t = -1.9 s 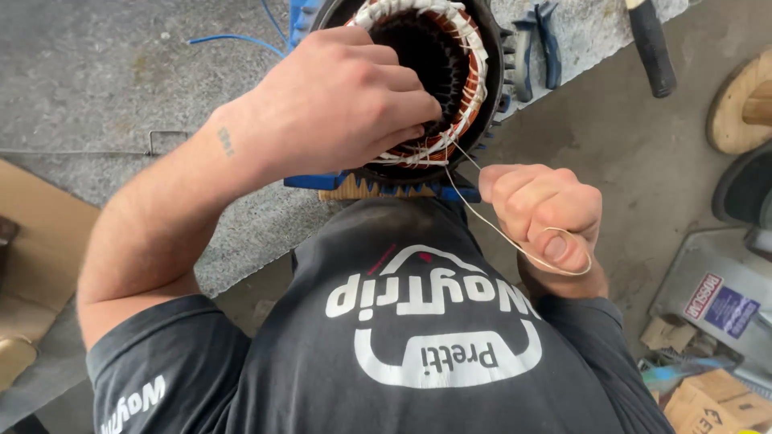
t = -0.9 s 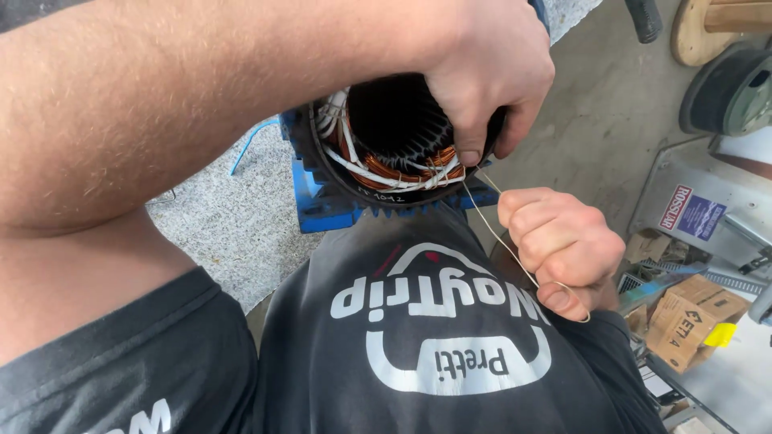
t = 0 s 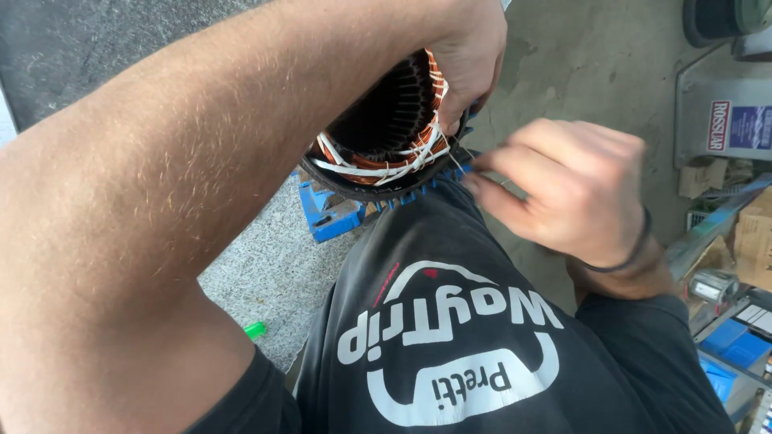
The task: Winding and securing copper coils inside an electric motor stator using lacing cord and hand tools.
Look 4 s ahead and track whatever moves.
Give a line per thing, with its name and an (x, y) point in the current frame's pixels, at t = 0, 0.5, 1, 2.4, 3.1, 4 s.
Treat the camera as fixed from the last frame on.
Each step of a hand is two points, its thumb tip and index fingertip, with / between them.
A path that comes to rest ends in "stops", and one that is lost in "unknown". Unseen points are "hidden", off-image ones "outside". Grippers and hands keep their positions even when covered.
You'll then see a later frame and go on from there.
cream lacing cord: (462, 163) (459, 142) (472, 128) (519, 192) (609, 155) (592, 56)
right hand: (469, 180)/(491, 167) (466, 138)/(478, 131) (444, 148)/(477, 114) (567, 246)/(535, 222) (712, 213)/(626, 206) (448, 138)/(449, 101)

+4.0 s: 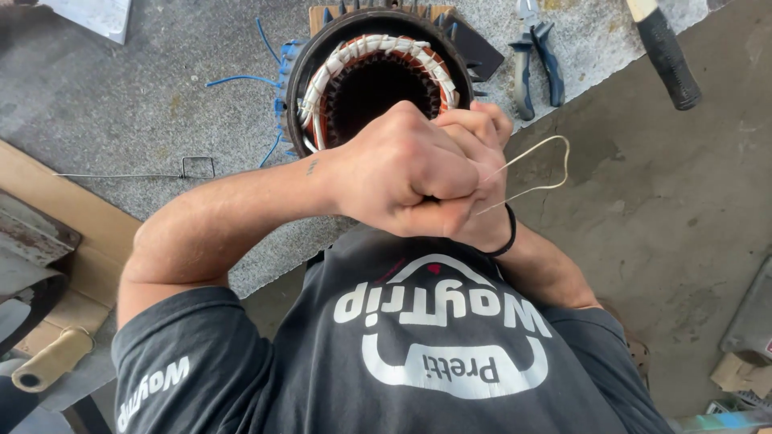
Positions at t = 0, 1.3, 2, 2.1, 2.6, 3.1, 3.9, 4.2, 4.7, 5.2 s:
cream lacing cord: (537, 163) (506, 150) (507, 152) (509, 147) (523, 155) (513, 175) (465, 204) (469, 211) (483, 214) (489, 211)
left hand: (466, 205)/(431, 195) (464, 174)/(421, 171) (465, 188)/(436, 184) (463, 186)/(430, 173) (463, 194)/(448, 183) (397, 143)/(398, 119) (404, 143)/(402, 127) (409, 111)/(425, 96) (417, 150)/(475, 130) (320, 36)/(369, 46)
right hand: (408, 186)/(419, 156) (432, 163)/(428, 142) (414, 172)/(418, 131) (412, 172)/(416, 131) (419, 168)/(425, 139) (447, 176)/(450, 173) (467, 187)/(463, 198) (453, 195)/(459, 209) (472, 204)/(467, 212) (474, 207)/(468, 212)

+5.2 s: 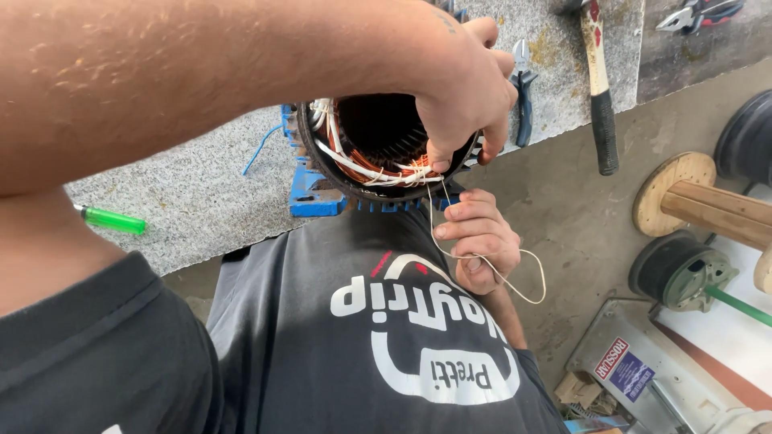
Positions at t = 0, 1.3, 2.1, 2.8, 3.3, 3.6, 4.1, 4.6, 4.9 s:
cream lacing cord: (482, 259) (452, 159) (440, 230) (495, 230) (507, 274) (553, 232) (650, 169) (570, 214) (555, 210)
left hand: (419, 121)/(465, 138) (435, 146)/(491, 134) (446, 157)/(501, 128) unknown
right hand: (472, 256)/(457, 250) (455, 169)/(469, 173) (477, 166)/(489, 171) (503, 291)/(509, 293) (540, 364)/(509, 343) (553, 305)/(526, 298) (671, 205)/(589, 202) (589, 246)/(531, 248) (567, 258)/(524, 259)

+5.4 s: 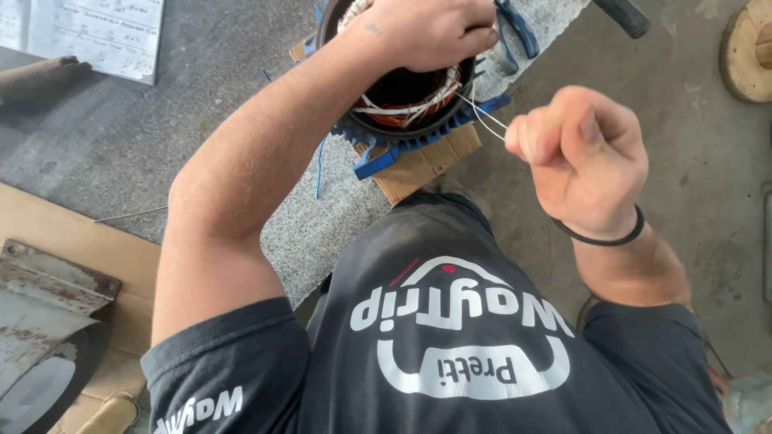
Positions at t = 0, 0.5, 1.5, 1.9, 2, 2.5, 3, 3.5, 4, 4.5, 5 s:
cream lacing cord: (485, 118) (491, 122) (509, 210) (431, 88) (413, 91) (400, 109) (396, 84) (385, 90) (360, 108) (367, 105) (412, 99)
flat dark blade: hidden hidden (422, 71) (422, 71) (422, 71) (416, 109) (407, 170) hidden hidden hidden (390, 131)
left hand: (495, 48)/(488, 34) (488, 26)/(480, 14) (427, 200)/(422, 189) (395, 184)/(392, 192) (389, 182)/(386, 193) (390, 176)/(383, 188) (394, 166)/(382, 178) (388, 163)/(380, 174) (369, 161)/(366, 167) (375, 158)/(364, 166) (400, 166)/(392, 173)
right hand: (593, 121)/(558, 165) (570, 147)/(542, 182) (590, 253)/(580, 243) (500, 21)/(497, 22) (452, 74)/(449, 45) (441, 79)/(437, 68) (475, 130)/(451, 129) (430, 141)/(416, 139) (446, 159)/(463, 153) (466, 145)/(482, 133) (439, 118)/(461, 108)

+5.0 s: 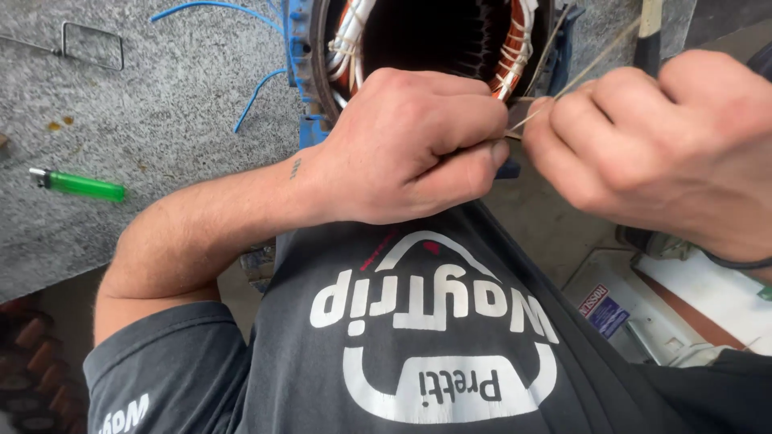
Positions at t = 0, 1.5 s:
cream lacing cord: (573, 78) (525, 106)
left hand: (486, 157)/(459, 153) (490, 166)/(481, 166)
right hand: (558, 112)/(595, 121) (560, 147)/(585, 179)

